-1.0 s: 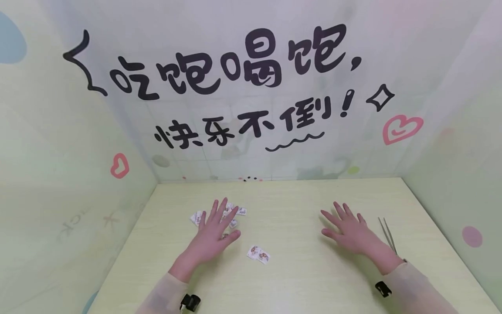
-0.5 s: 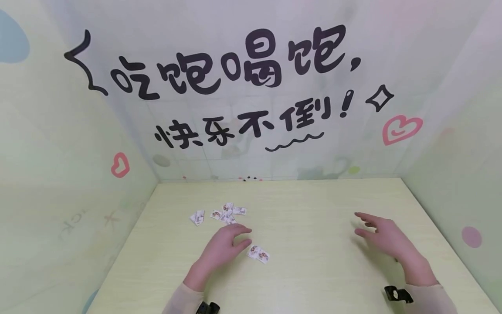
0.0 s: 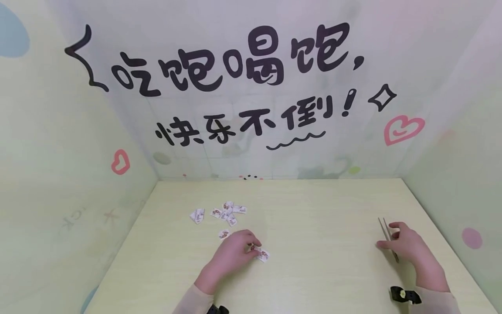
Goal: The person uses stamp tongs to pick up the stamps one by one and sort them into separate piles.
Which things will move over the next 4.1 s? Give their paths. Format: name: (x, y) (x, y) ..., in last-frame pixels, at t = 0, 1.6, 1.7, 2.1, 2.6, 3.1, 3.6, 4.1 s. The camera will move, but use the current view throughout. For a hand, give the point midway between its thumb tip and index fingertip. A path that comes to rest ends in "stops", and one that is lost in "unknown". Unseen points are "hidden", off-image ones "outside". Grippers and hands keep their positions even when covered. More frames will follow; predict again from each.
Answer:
metal stamp tongs: (387, 237) hidden (378, 224) (337, 227) (292, 243) (285, 248) (282, 251) (281, 252)

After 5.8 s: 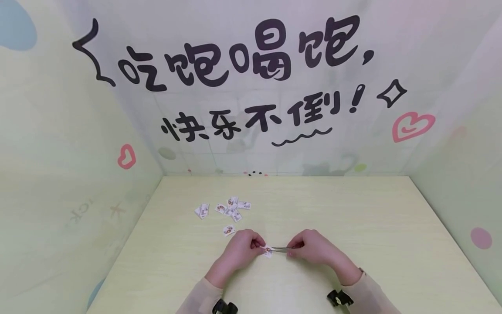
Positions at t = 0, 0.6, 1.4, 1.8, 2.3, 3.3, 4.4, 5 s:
metal stamp tongs: (285, 249) (284, 250) (295, 241) (288, 245) (285, 247) (283, 243) (281, 246) (304, 237)
white stamp with reddish picture: (268, 252) (268, 252) (272, 244) (271, 244) (270, 243) (272, 243) (271, 243) (293, 232)
left hand: (256, 248) (256, 248) (260, 241) (260, 243) (260, 244) (259, 244) (258, 244) (269, 239)
right hand: (278, 253) (279, 253) (291, 244) (284, 249) (280, 250) (278, 247) (277, 249) (298, 241)

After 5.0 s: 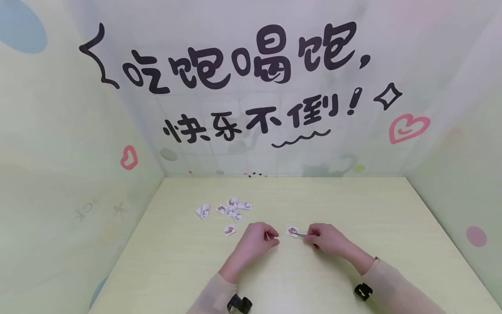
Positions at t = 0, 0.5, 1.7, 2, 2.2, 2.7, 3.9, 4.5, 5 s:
metal stamp tongs: (304, 236) (305, 237) (307, 234) (307, 234) (307, 233) (314, 221) (318, 211) (320, 211) (322, 213)
white stamp with reddish picture: (293, 231) (297, 231) (296, 235) (296, 235) (296, 234) (304, 218) (309, 205) stops
left hand: (270, 238) (284, 231) (283, 232) (283, 232) (283, 231) (265, 226) (255, 244) stops
right hand: (298, 240) (300, 242) (302, 236) (302, 236) (303, 236) (309, 223) (313, 215) (314, 216) (317, 219)

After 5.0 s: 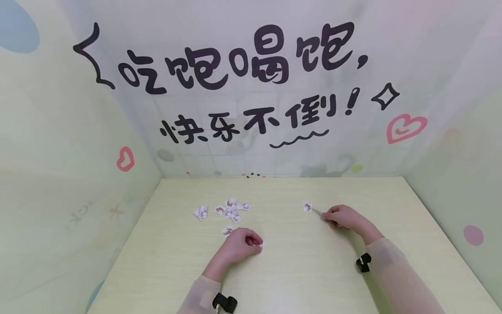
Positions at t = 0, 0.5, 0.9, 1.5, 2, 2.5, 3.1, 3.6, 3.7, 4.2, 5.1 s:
metal stamp tongs: (320, 213) (323, 215) (323, 215) (321, 214) (292, 228) (279, 244) (275, 248) stops
right hand: (316, 219) (318, 221) (318, 221) (314, 219) (287, 230) (275, 247) (270, 250) stops

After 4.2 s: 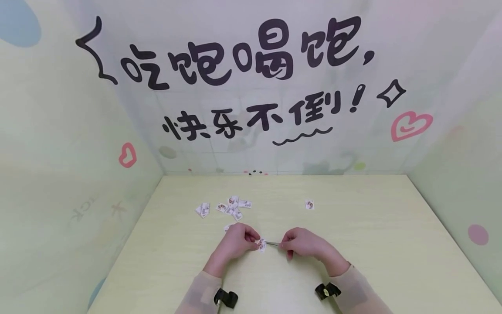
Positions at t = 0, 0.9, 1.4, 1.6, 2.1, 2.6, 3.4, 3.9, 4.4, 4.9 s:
metal stamp tongs: (277, 245) (276, 248) (279, 240) (277, 242) (277, 244) (278, 244) (296, 241) stops
white stamp with reddish picture: (261, 245) (263, 245) (267, 237) (266, 238) (265, 239) (266, 240) (283, 236) stops
left hand: (251, 243) (251, 243) (255, 241) (257, 242) (256, 243) (254, 242) (269, 238) (273, 241) (268, 240) (270, 236)
right hand: (273, 248) (271, 249) (273, 242) (272, 244) (272, 246) (274, 246) (292, 245) stops

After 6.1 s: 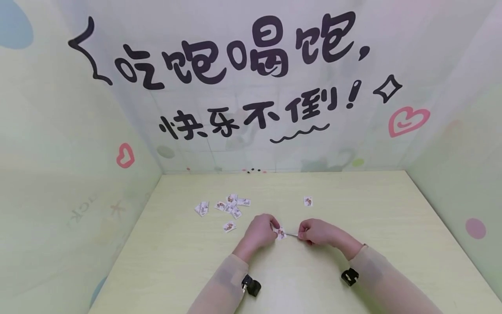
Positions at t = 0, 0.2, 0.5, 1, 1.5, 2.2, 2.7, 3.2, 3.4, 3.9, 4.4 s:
metal stamp tongs: (295, 235) (295, 235) (295, 235) (295, 236) (295, 236) (296, 236) (299, 234) (300, 232) (301, 230) (314, 222) (327, 212)
white stamp with reddish picture: (281, 234) (281, 234) (281, 234) (281, 234) (281, 234) (282, 232) (284, 230) (285, 228) (287, 226) (299, 215) (314, 205)
left hand: (269, 232) (269, 232) (269, 232) (269, 231) (256, 225) (219, 224) stops
right hand: (291, 238) (291, 238) (291, 238) (290, 238) (291, 239) (291, 238) (294, 236) (295, 235) (297, 233) (308, 226) (320, 216)

